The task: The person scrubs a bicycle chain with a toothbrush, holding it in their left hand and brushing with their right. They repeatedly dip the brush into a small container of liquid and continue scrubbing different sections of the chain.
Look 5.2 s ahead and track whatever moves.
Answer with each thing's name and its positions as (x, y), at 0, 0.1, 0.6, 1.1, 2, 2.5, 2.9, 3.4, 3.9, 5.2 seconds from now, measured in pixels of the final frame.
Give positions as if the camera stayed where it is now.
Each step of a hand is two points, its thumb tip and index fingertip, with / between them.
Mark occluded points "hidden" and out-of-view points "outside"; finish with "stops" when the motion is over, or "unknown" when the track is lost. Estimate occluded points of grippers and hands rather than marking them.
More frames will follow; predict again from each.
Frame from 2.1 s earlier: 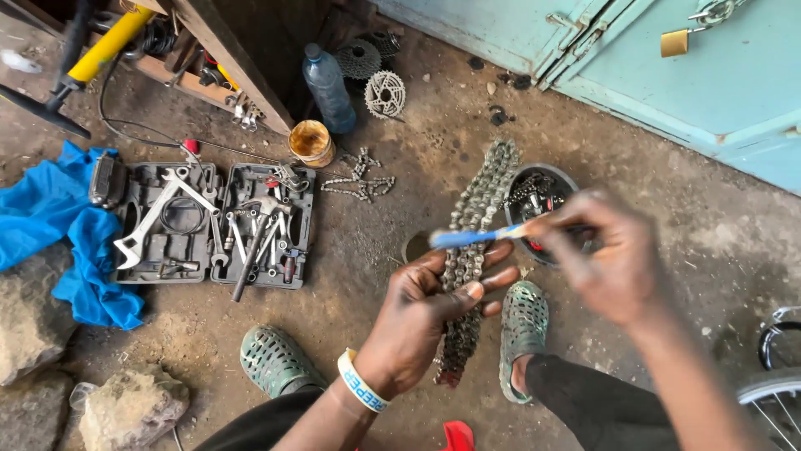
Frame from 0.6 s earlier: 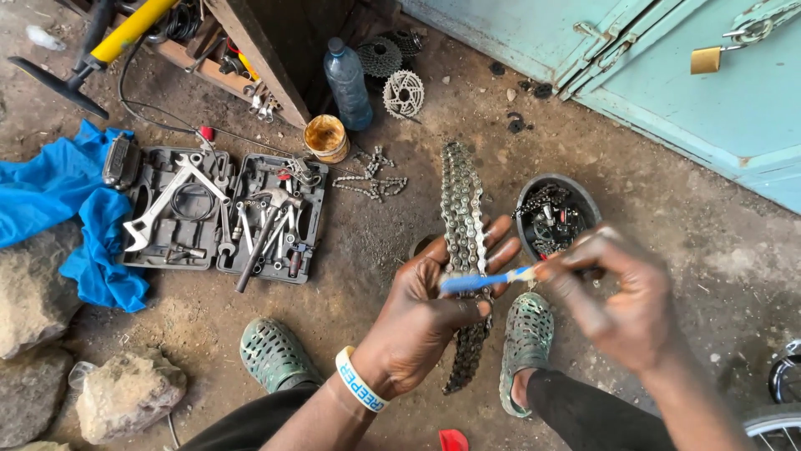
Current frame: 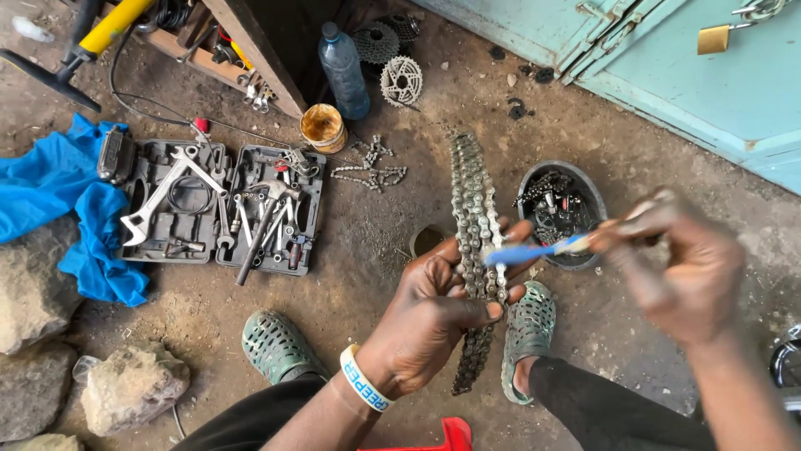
folded bicycle chain: (477, 248) (477, 246) (499, 258) (533, 248) (587, 248) (593, 253) (605, 249) (597, 260) (623, 236) (588, 220)
blue and white toothbrush: (566, 247) (517, 272) (512, 205) (600, 206) (729, 191) (749, 195) (767, 198) (745, 194) (765, 228) (765, 186)
left hand: (505, 316)/(515, 243) (505, 321)/(512, 231) (521, 332)/(532, 264) (530, 334)/(546, 297) (546, 359)/(556, 330) (547, 359)/(555, 326) (548, 358)/(561, 318) (551, 372)/(573, 320) (536, 354)/(544, 328) (501, 271)/(513, 265)
right hand: (600, 244)/(608, 248) (553, 267)/(567, 274) (526, 256)/(530, 271) (529, 239)/(531, 243) (623, 204)/(620, 199) (647, 199)/(646, 194) (661, 192)/(662, 189) (649, 195)/(642, 191) (636, 214)/(663, 253) (648, 172)/(647, 183)

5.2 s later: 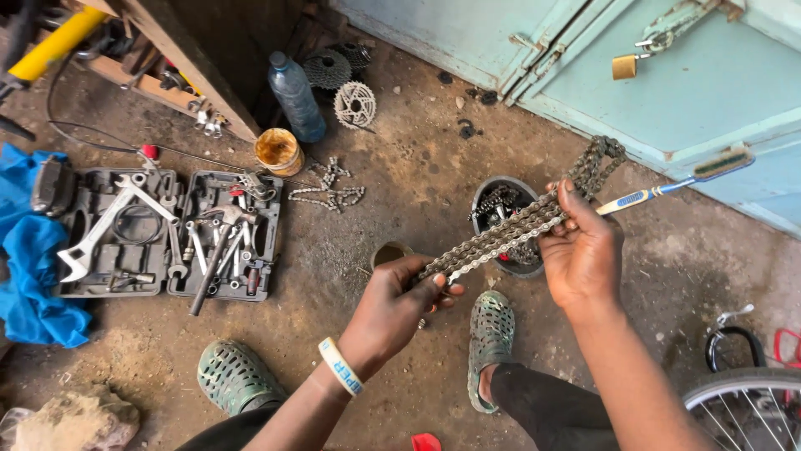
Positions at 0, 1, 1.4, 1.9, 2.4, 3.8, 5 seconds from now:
folded bicycle chain: (516, 229) (541, 214) (562, 224) (554, 223) (547, 226) (551, 224) (535, 227)
blue and white toothbrush: (651, 193) (644, 168) (675, 163) (662, 162) (649, 161) (646, 167) (614, 172)
left hand: (442, 281)/(454, 274) (494, 266)/(499, 239) (469, 320)/(518, 256) (498, 314)/(502, 290) (503, 289)/(474, 301) (514, 281)/(507, 286) (519, 284)/(512, 278)
right hand: (561, 184)/(563, 194) (602, 152)/(598, 176) (618, 158)/(611, 177) (602, 162)/(583, 179) (589, 166)/(555, 181) (586, 175)/(535, 179) (560, 177)/(497, 176)

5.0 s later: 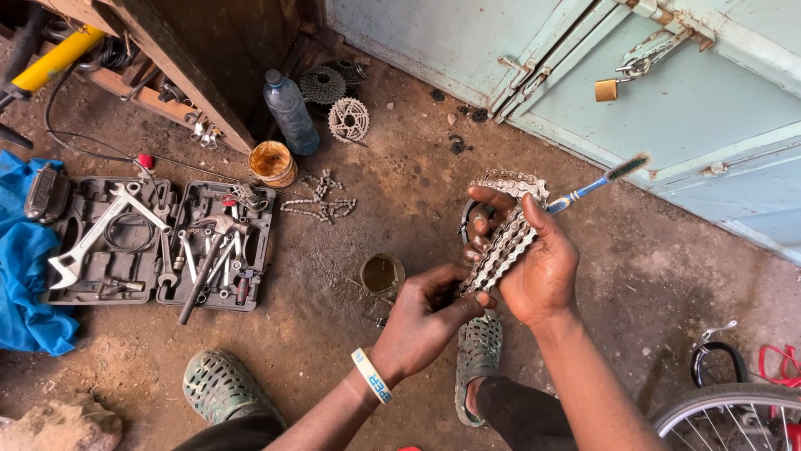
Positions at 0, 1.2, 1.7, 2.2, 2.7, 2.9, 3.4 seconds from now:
folded bicycle chain: (507, 244) (419, 226) (449, 220) (459, 216) (442, 244) (436, 232) (432, 220)
blue and white toothbrush: (578, 194) (475, 200) (469, 207) (472, 220) (466, 217) (473, 206) (468, 198)
left hand: (492, 299)/(486, 293) (419, 210)/(419, 244) (451, 237)/(462, 216) (483, 246)/(473, 211) (440, 233)/(448, 215) (425, 222)/(439, 209) (417, 209)/(434, 224)
right hand: (528, 198)/(472, 195) (454, 221)/(434, 209) (457, 233)/(443, 226) (465, 243)/(457, 228) (462, 228)/(461, 223) (464, 228)/(441, 216) (463, 231)/(454, 211)

